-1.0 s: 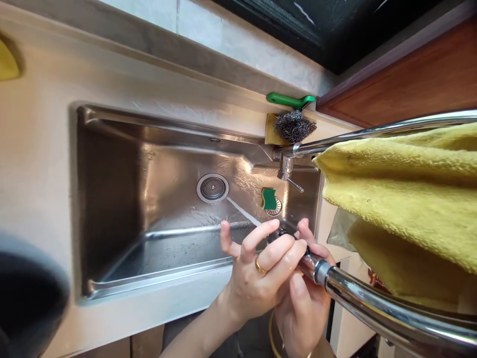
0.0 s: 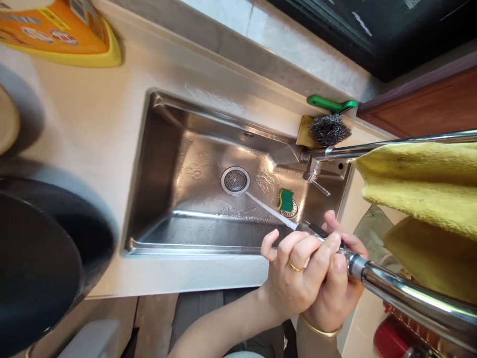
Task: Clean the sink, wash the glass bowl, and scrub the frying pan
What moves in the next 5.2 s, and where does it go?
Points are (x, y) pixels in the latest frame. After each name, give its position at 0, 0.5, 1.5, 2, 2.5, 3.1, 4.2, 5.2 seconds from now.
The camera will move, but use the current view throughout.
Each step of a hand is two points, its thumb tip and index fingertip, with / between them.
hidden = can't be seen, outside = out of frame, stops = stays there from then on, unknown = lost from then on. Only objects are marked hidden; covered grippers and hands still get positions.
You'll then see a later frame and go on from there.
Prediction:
left hand: (324, 258)/(334, 236) (322, 253)/(338, 237) (274, 232)/(271, 211) (263, 217)/(266, 203) (264, 224)/(269, 209) (261, 212)/(263, 198) (253, 191)/(258, 195) unknown
right hand: (332, 253)/(339, 237) (329, 252)/(340, 234) (282, 243)/(283, 219) (281, 202)/(267, 198) (323, 181)/(316, 175) (282, 208)/(271, 201) (256, 191)/(251, 197) unknown

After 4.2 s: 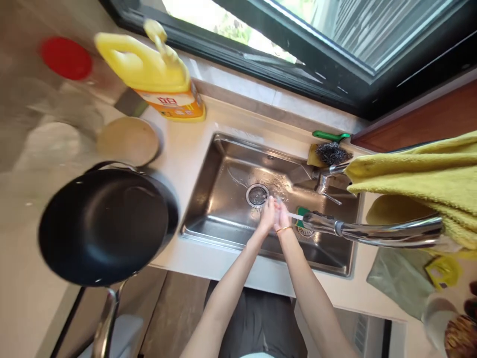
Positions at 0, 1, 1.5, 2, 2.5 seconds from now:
left hand: (273, 194)/(276, 198) (153, 50)/(168, 50) (215, 196)/(234, 182) (241, 217)/(263, 202) unknown
right hand: (275, 198)/(271, 201) (180, 69)/(168, 47) (215, 222)/(214, 192) (232, 259)/(232, 224) (238, 260)/(232, 232)

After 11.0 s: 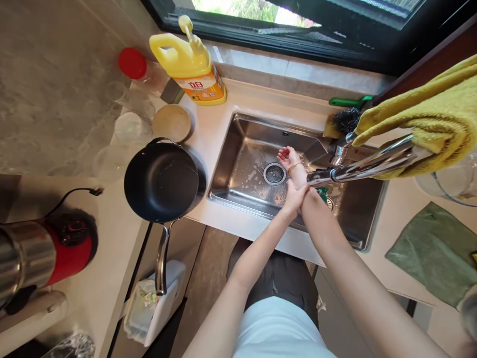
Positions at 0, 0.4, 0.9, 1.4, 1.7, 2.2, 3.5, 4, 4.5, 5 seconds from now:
left hand: (304, 178)/(299, 172) (242, 217)/(234, 201) (284, 247)/(279, 221) (347, 231)/(342, 214) (303, 169)/(311, 170) (251, 185)/(244, 176) (304, 176)/(320, 183) unknown
right hand: (295, 157)/(287, 152) (301, 188)/(300, 187) (341, 224)/(341, 221) (359, 229)/(359, 224) (344, 214)/(343, 210) (250, 212)/(251, 200) unknown

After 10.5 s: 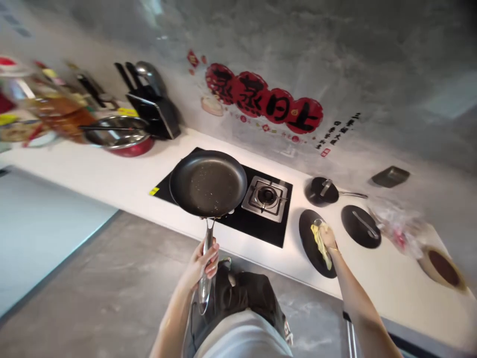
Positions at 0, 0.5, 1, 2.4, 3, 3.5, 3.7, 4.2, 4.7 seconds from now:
small black frying pan with steel handle: (209, 183) (152, 232) outside outside outside outside outside outside outside
left hand: (221, 245)/(216, 247) (181, 316)/(178, 319) outside outside outside outside outside outside outside

